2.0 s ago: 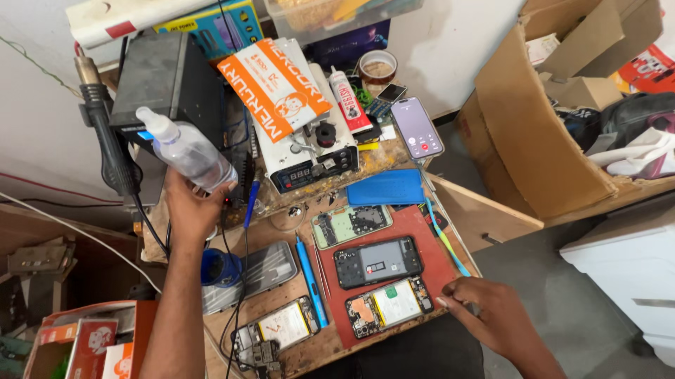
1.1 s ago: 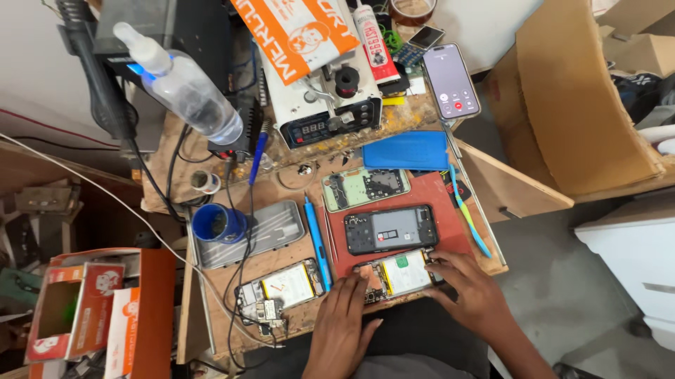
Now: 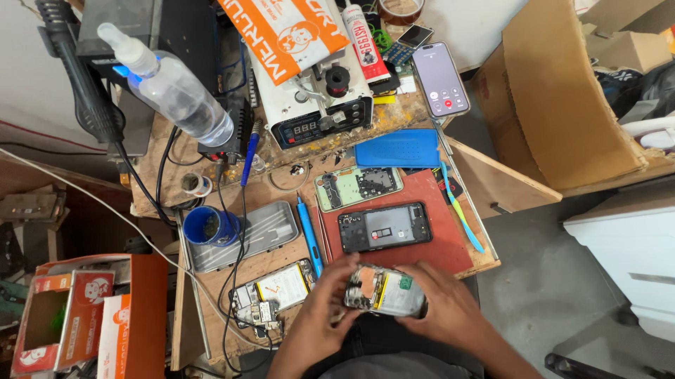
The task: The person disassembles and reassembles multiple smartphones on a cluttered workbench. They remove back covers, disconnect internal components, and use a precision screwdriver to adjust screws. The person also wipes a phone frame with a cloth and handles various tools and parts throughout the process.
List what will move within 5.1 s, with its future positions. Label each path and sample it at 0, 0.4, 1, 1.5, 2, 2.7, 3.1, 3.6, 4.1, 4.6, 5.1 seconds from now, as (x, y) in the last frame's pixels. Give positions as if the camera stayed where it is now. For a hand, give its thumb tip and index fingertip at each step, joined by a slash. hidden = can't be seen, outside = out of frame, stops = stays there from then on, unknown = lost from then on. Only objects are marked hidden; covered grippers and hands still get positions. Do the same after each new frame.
opened phone with copper foil and exposed battery: (384, 292) (382, 319) (391, 335) (392, 337) (392, 339) (392, 339) (395, 343) (395, 343) (395, 343) (397, 347) (400, 350)
left hand: (361, 317)/(355, 268) (369, 301)/(369, 284) (383, 321)/(385, 310) (371, 340)/(382, 298) (376, 341)/(383, 298) (378, 340)/(380, 300) (369, 323)/(383, 303) (370, 320)/(383, 299) (369, 318)/(386, 309) (369, 318)/(386, 312) (375, 328)/(388, 317)
right hand: (404, 321)/(398, 262) (385, 355)/(395, 295) (388, 335)/(387, 305) (387, 332)/(386, 307) (386, 334)/(385, 311) (390, 333)/(384, 308) (392, 319)/(394, 312) (393, 320)/(397, 315) (392, 320)/(397, 316) (392, 325)/(397, 318) (389, 326)/(400, 318)

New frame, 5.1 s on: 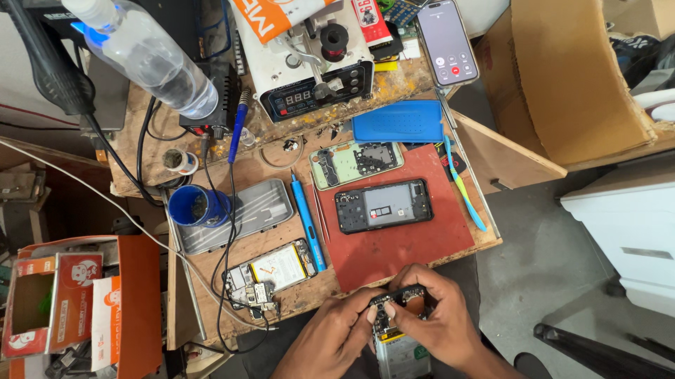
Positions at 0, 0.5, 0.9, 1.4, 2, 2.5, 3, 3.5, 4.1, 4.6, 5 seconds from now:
opened phone with copper foil and exposed battery: (401, 333) (411, 356) (416, 360) (394, 333) (381, 315) (382, 324) (388, 328) (387, 330) (384, 329) stops
left hand: (376, 313)/(389, 301) (385, 354)/(395, 338) (395, 364)/(403, 339) (363, 313)/(378, 297) (340, 297)/(357, 280) (374, 309)/(365, 286) (380, 315)/(376, 296) (380, 315)/(377, 295) (377, 314)/(374, 293) (379, 317)/(375, 295) (375, 310)/(370, 293)
right hand: (389, 308)/(400, 301) (403, 351)/(412, 329) (404, 358)/(420, 337) (399, 321)/(394, 300) (388, 333)/(382, 299) (393, 329)/(387, 320) (395, 318)/(387, 309) (393, 321)/(388, 313) (389, 322)/(386, 315) (390, 321)/(390, 317) (389, 327)/(384, 317)

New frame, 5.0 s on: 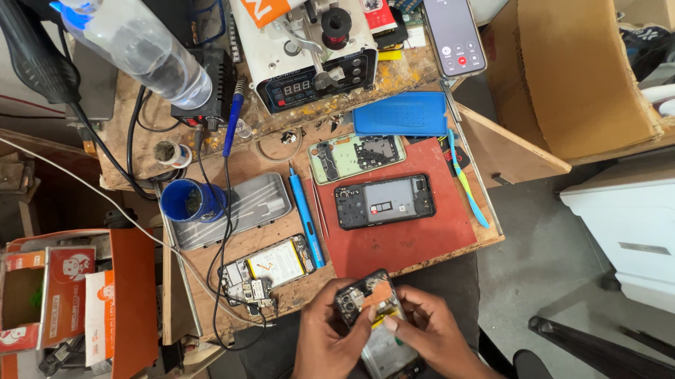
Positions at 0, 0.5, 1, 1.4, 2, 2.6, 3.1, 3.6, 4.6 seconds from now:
opened phone with copper foil and exposed battery: (379, 324) (366, 316) (364, 316) (355, 325) (361, 354) (356, 339) (355, 343) (355, 344) (358, 351)
left hand: (374, 308)/(368, 290) (358, 298)/(348, 290) (353, 295)/(343, 298) (321, 313)/(314, 269) (345, 377)/(337, 340) (354, 335)/(350, 290) (354, 345)/(349, 322) (356, 348)/(346, 332) (355, 358)/(351, 344)
right hand: (387, 323)/(383, 314) (387, 332)/(381, 313) (384, 331)/(378, 311) (371, 323)/(359, 315) (367, 341)/(349, 341) (380, 355)/(371, 332) (375, 350)/(368, 331) (372, 350)/(367, 337) (370, 348)/(366, 346)

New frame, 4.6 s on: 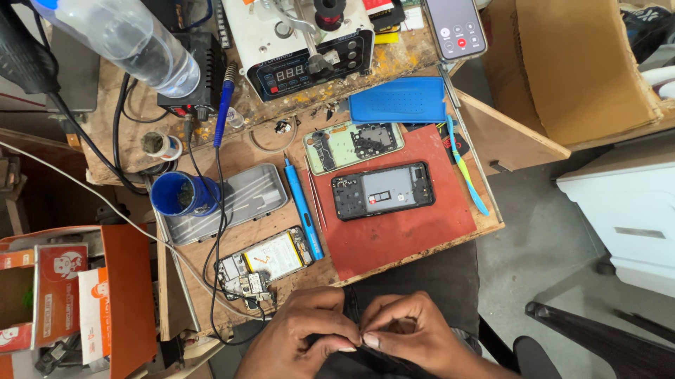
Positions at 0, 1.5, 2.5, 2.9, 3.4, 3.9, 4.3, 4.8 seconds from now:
left hand: (355, 353)/(352, 339) (358, 359)/(352, 343) (359, 358)/(353, 345) (358, 354)/(351, 343) (359, 357)/(353, 342) (360, 356)/(338, 334) stops

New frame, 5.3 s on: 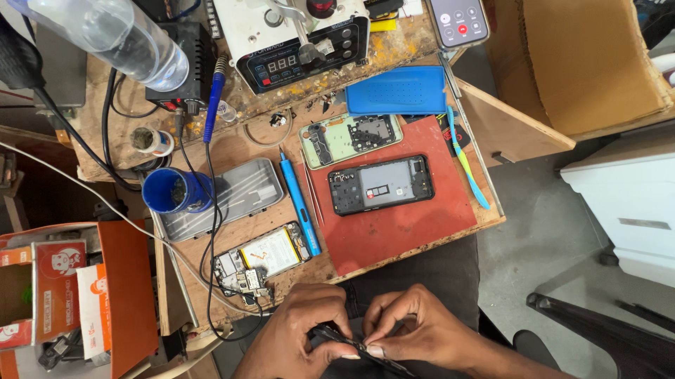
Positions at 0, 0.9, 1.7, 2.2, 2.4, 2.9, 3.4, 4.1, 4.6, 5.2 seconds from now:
left hand: (362, 355)/(334, 338) (362, 359)/(334, 336) (361, 357)/(334, 336) (361, 357)/(334, 338) (361, 359)/(334, 339) (360, 359)/(335, 339) (361, 360)/(334, 339) (361, 358)/(334, 340) (344, 329)/(329, 320) (346, 326)/(336, 307)
right hand: (374, 354)/(369, 349) (374, 353)/(368, 348) (374, 354)/(369, 349) (374, 356)/(369, 350) (374, 356)/(369, 350) (373, 355)/(370, 350) (373, 355)/(370, 350) (373, 357)/(368, 350) (377, 369)/(368, 345) (393, 349)/(388, 327)

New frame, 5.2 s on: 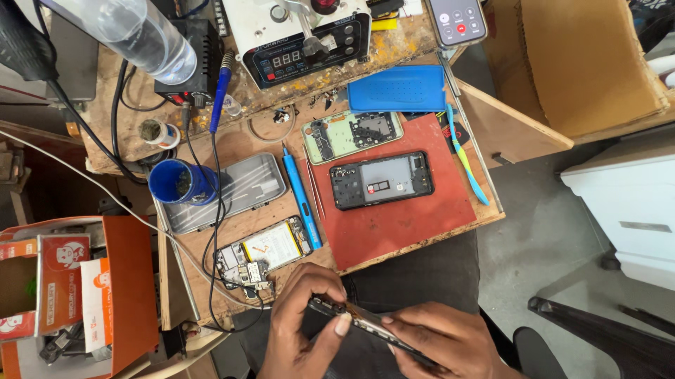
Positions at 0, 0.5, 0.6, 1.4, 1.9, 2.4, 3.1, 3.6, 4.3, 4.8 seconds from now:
opened phone with copper foil and exposed battery: (369, 327) (370, 326) (370, 326) (385, 242) (382, 242) (384, 245) (372, 259) (372, 260) (376, 255) (377, 255)
left hand: (348, 314)/(338, 296) (359, 321)/(338, 305) (359, 321)/(338, 305) (373, 244)/(365, 238) (372, 249)/(370, 240) (371, 254)/(369, 246) (367, 259)/(369, 250) (365, 260)/(368, 251) (370, 257)/(369, 250) (369, 256)/(370, 250)
right hand: (394, 340)/(389, 317) (399, 343)/(392, 318) (400, 344)/(393, 319) (419, 244)/(409, 232) (410, 251)/(402, 231) (392, 255)/(384, 247) (394, 259)/(394, 253) (390, 259)/(388, 255) stops

